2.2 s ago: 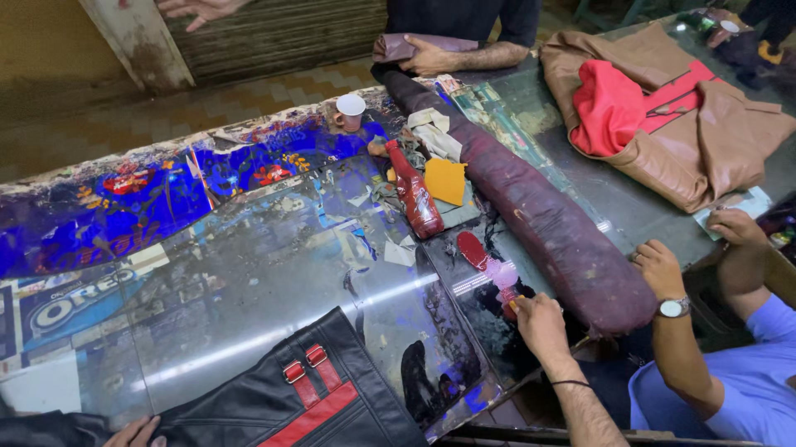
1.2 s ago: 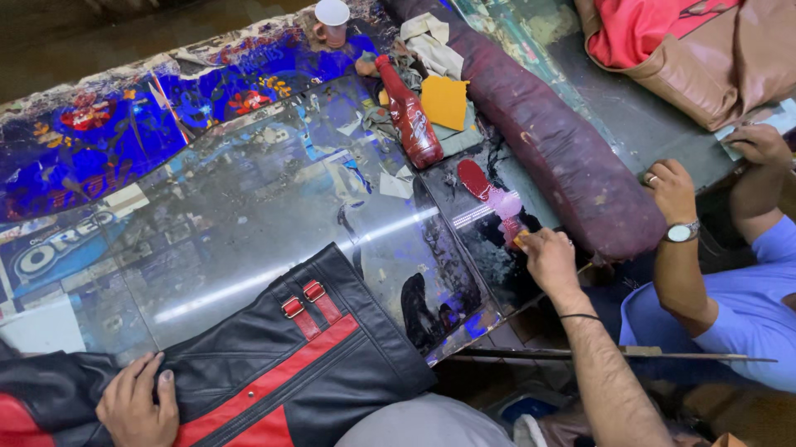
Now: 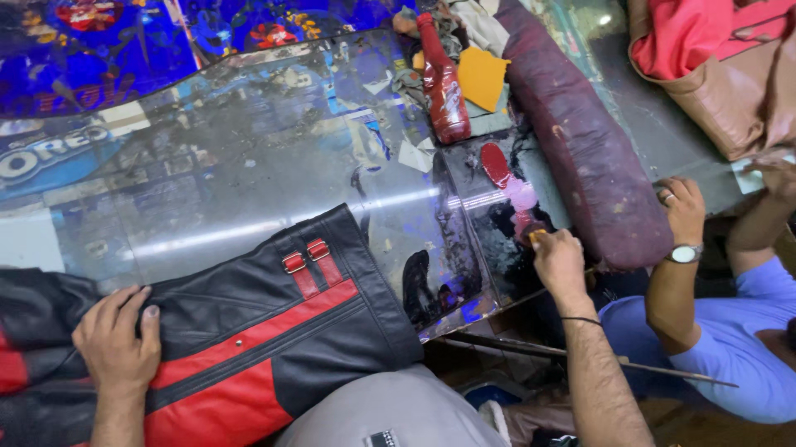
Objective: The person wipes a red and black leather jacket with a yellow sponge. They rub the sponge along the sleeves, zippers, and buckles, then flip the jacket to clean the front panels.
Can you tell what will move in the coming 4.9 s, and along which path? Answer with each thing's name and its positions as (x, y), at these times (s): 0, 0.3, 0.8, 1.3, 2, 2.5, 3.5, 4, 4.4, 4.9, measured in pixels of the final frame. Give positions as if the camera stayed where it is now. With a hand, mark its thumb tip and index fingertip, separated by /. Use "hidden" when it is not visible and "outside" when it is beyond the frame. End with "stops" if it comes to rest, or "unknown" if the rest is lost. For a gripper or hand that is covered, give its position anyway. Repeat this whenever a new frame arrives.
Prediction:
red-stained yellow sponge: (537, 236) (537, 226) (386, 300) (373, 297) (353, 314) (301, 341) (261, 330) (206, 318) (214, 309) (224, 305)
red and black leather jacket: (205, 348) (205, 348) (205, 348) (205, 348) (62, 362) (57, 370) (72, 354) (72, 353) (72, 346) (75, 345)
left hand: (154, 308)/(149, 295) (155, 313)/(145, 295) (153, 306)/(147, 288) (165, 296)/(150, 276) (214, 335)/(209, 316) (224, 331)/(217, 315) (203, 323)/(225, 297) (196, 320)/(220, 281) (194, 318)/(217, 274) (194, 318)/(217, 275)
right hand: (540, 240)/(542, 239) (535, 231)/(539, 220) (397, 301)/(393, 280) (386, 297)/(382, 280) (362, 317)/(363, 298) (311, 351)/(320, 325) (257, 337)/(275, 319) (214, 324)/(207, 316) (216, 316)/(212, 309) (222, 313)/(219, 306)

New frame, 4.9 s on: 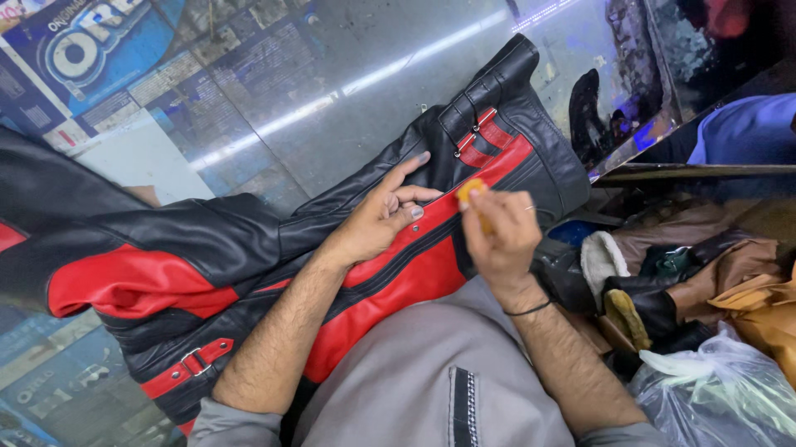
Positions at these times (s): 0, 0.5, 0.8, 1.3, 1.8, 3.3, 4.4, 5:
red-stained yellow sponge: (473, 194) (448, 211) (473, 199) (485, 227) (440, 229) (473, 229) (447, 227) (464, 238)
red and black leather jacket: (294, 258) (293, 263) (295, 263) (292, 266) (294, 266) (291, 272) stops
left hand: (419, 211)/(424, 157) (420, 212)/(426, 159) (422, 212)/(429, 161) (415, 237)/(416, 186) (400, 240)/(401, 178) (400, 247)/(394, 202) (393, 235)/(385, 197) (392, 236)/(386, 198)
right hand: (468, 203)/(472, 195) (453, 219)/(453, 211) (477, 201)/(485, 192) (475, 230)/(489, 219) (438, 234)/(443, 229) (461, 230)/(474, 223) (444, 228)/(460, 227) (449, 244)/(470, 231)

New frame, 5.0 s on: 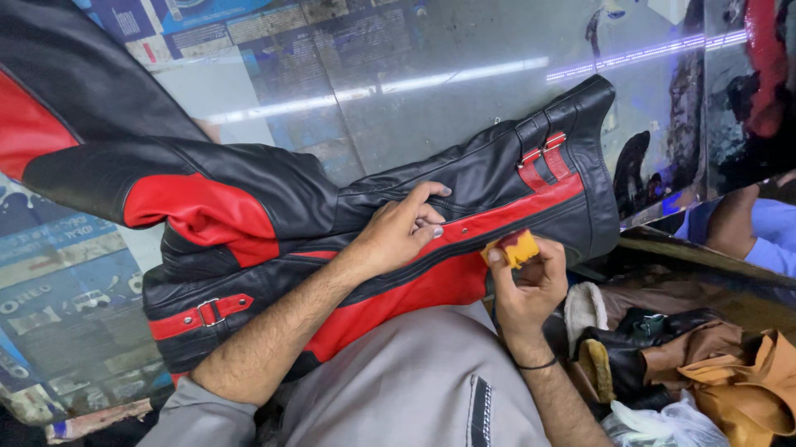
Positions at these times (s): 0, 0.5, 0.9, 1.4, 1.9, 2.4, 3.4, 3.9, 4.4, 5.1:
red-stained yellow sponge: (512, 248) (486, 243) (462, 241) (496, 232) (499, 231) (475, 242) (504, 226) (519, 226) (594, 207) (615, 228)
red and black leather jacket: (326, 240) (331, 238) (336, 236) (337, 236) (330, 239) (328, 236) (326, 233) (321, 227) (319, 215) (313, 225)
left hand: (438, 229)/(443, 191) (437, 235)/(448, 192) (433, 239)/(453, 184) (433, 239)/(451, 181) (430, 237)/(448, 180) (430, 237)/(448, 180) (427, 238)/(444, 180) (429, 235)/(442, 180) (431, 224)/(445, 171) (345, 157)/(343, 126)
right hand: (494, 250)/(521, 243) (480, 249)/(495, 231) (463, 249)/(467, 243) (482, 234)/(493, 231) (483, 236)/(494, 232) (479, 249)/(485, 243) (497, 240)/(497, 229) (519, 229)/(529, 221) (582, 209)/(599, 204) (631, 234)/(636, 214)

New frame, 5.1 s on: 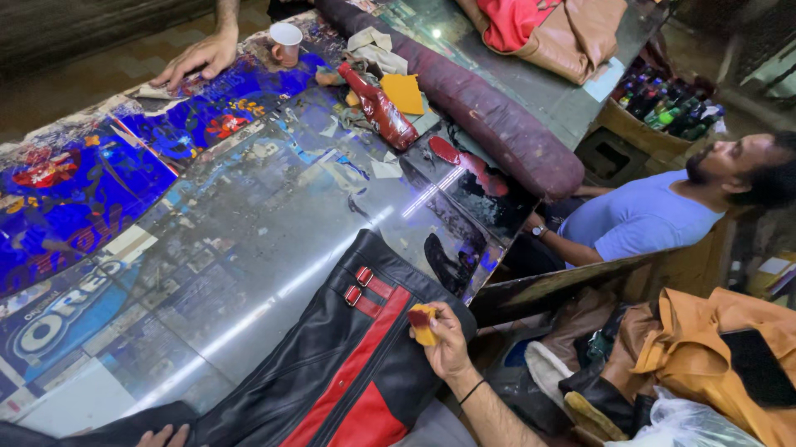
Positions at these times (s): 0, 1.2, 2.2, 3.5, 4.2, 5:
red-stained yellow sponge: (423, 324) (417, 334) (409, 303) (405, 307) (361, 284) (365, 277)
red and black leather jacket: (317, 379) (317, 379) (317, 379) outside outside outside
left hand: (216, 424)/(200, 402) (318, 396)/(314, 378) (334, 320)/(329, 304) (338, 309)/(329, 299) (344, 319)/(339, 309) (337, 318)/(330, 312)
right hand: (433, 321)/(427, 307) (428, 327)/(420, 315) (418, 296)/(408, 288) (413, 301)/(401, 292) (371, 274)/(356, 266) (373, 270)/(359, 263)

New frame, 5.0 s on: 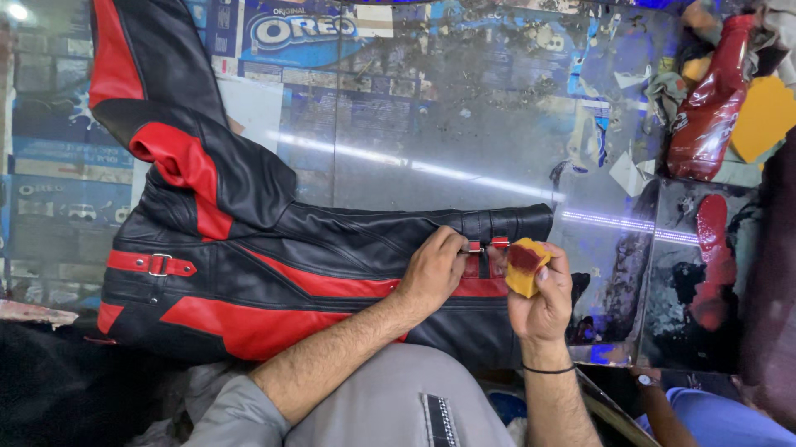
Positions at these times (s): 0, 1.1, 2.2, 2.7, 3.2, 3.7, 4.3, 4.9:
red-stained yellow sponge: (526, 266) (522, 274) (522, 235) (516, 238) (566, 263) (526, 280) (508, 254) (504, 251)
red and black leather jacket: (292, 255) (300, 245) (449, 233) (433, 225) (303, 228) (315, 230) stops
left hand: (460, 258)/(463, 248) (470, 253)/(463, 238) (463, 233)/(466, 230) (477, 233)/(483, 235) (482, 261)/(490, 263) (498, 262)/(504, 261) (499, 262)/(505, 257) (499, 262)/(502, 254)
right hand: (541, 271)/(538, 248) (536, 279)/(535, 252) (528, 240)/(531, 215) (525, 246)/(529, 219) (586, 273)/(592, 247) (521, 284)/(544, 271) (508, 256)/(508, 254) (503, 253)/(504, 252)

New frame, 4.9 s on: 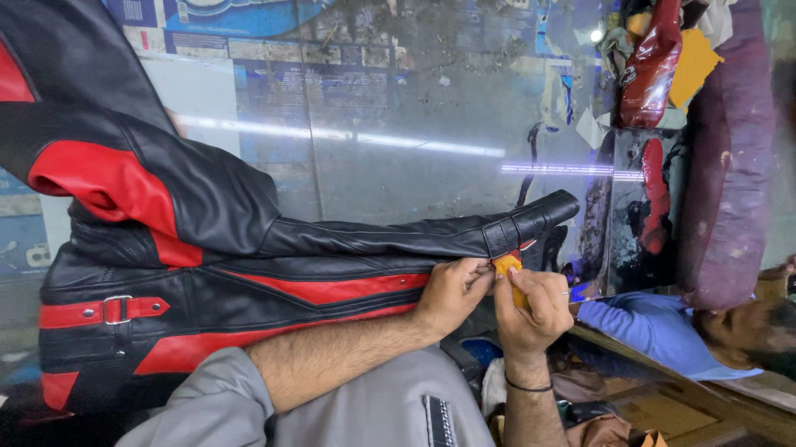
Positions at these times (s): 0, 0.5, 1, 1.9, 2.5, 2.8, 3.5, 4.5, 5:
red-stained yellow sponge: (509, 269) (508, 269) (523, 264) (523, 261) (506, 261) (514, 258) (565, 281) (542, 282) (538, 281)
red and black leather jacket: (255, 261) (258, 261) (262, 260) (257, 264) (251, 264) (252, 265) (265, 283) (359, 307) (359, 307)
left hand: (492, 273)/(493, 263) (494, 274)/(495, 264) (494, 275)/(493, 264) (490, 270)/(492, 265) (487, 268)/(492, 262) (487, 268)/(491, 262) (477, 255)/(481, 259) (513, 248)/(517, 227) (507, 246)/(505, 228)
right hand: (505, 270)/(512, 273) (505, 271)/(512, 273) (515, 264)/(526, 268) (520, 264)/(527, 263) (515, 268)/(513, 270) (520, 263)/(517, 267) (566, 287)/(576, 291) (548, 293)/(559, 276) (545, 291)/(554, 278)

